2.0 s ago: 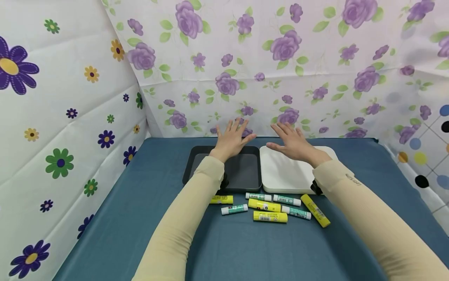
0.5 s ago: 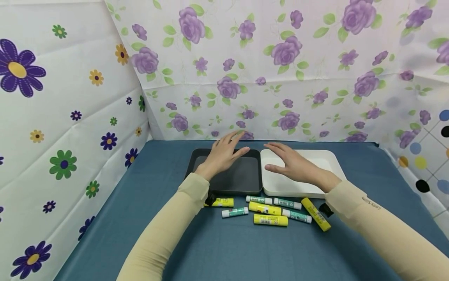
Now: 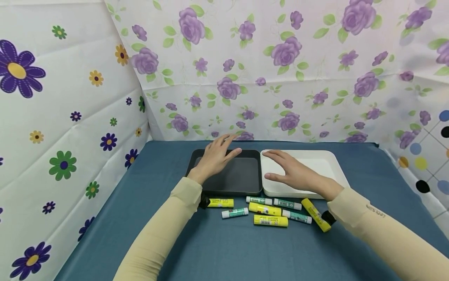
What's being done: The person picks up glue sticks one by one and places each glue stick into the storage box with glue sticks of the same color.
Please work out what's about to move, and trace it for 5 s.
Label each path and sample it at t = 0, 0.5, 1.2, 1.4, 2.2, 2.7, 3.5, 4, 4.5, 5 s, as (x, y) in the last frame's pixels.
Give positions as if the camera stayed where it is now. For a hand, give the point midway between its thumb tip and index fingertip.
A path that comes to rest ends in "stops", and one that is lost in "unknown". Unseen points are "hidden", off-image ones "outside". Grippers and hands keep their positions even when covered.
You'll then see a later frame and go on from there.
left hand: (236, 142) (225, 142) (212, 144) (208, 145) (193, 150) (190, 153) (188, 157) (189, 162) (188, 163) unknown
right hand: (260, 163) (257, 171) (255, 183) (255, 187) (256, 199) (257, 207) (258, 213) (258, 217) (259, 219) (261, 221)

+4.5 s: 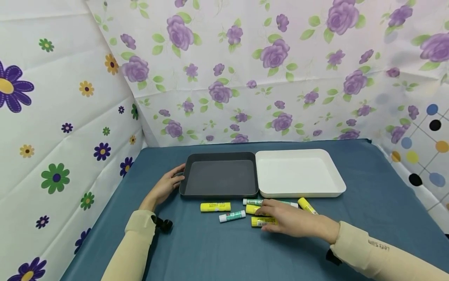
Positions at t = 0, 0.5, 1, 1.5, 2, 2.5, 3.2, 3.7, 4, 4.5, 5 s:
yellow glue stick: (267, 222) (266, 223) (265, 224) (265, 225) (265, 226) (265, 225) (267, 216) (272, 203) (278, 190) (286, 174) (287, 168)
right hand: (255, 220) (258, 222) (258, 223) (258, 223) (257, 224) (258, 223) (260, 216) (264, 203) (269, 191) (278, 174) (279, 168)

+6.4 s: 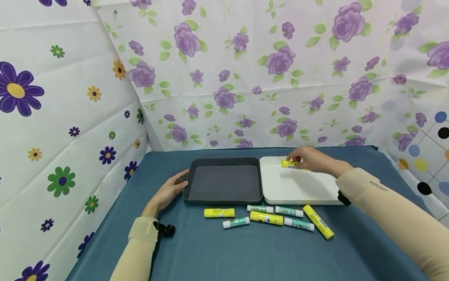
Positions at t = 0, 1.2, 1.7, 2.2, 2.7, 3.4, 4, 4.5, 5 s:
right hand: (286, 164) (283, 165) (284, 165) (286, 162) (288, 160) (285, 163) (284, 167) (282, 174) (282, 184)

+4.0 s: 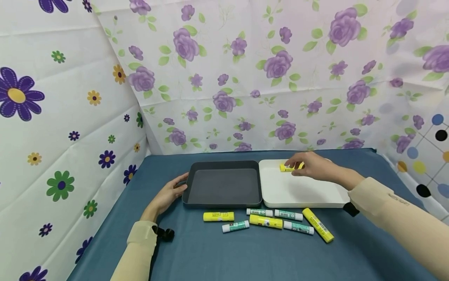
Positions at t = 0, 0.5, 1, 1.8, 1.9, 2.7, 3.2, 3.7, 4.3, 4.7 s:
green and white glue stick: (298, 228) (298, 228) (298, 228) (298, 228) (298, 228) (298, 228) (295, 226) (295, 227) (295, 223) (294, 207)
right hand: (283, 169) (281, 177) (281, 186) (283, 208) (283, 211) (285, 222) (284, 223) (285, 225) (285, 221) (284, 203)

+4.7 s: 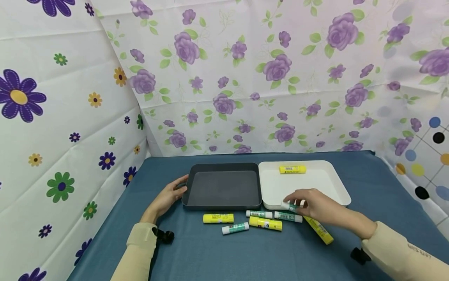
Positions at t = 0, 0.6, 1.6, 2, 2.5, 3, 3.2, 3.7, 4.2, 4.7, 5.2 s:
green and white glue stick: (294, 208) (279, 189) (259, 174) (253, 173) (244, 169) (235, 168) (234, 167) (232, 167) (230, 169) (228, 169) (229, 172)
right hand: (284, 205) (270, 187) (252, 172) (246, 170) (236, 166) (228, 165) (227, 164) (226, 165) (224, 166) (223, 168) (224, 171)

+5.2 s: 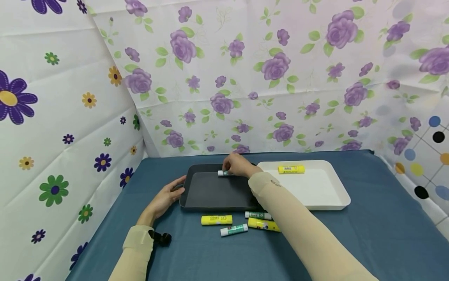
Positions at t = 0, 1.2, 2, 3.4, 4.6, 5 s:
green and white glue stick: (227, 173) (228, 176) (229, 181) stops
right hand: (223, 172) (225, 171) (227, 170) (241, 169) (260, 196) (261, 207)

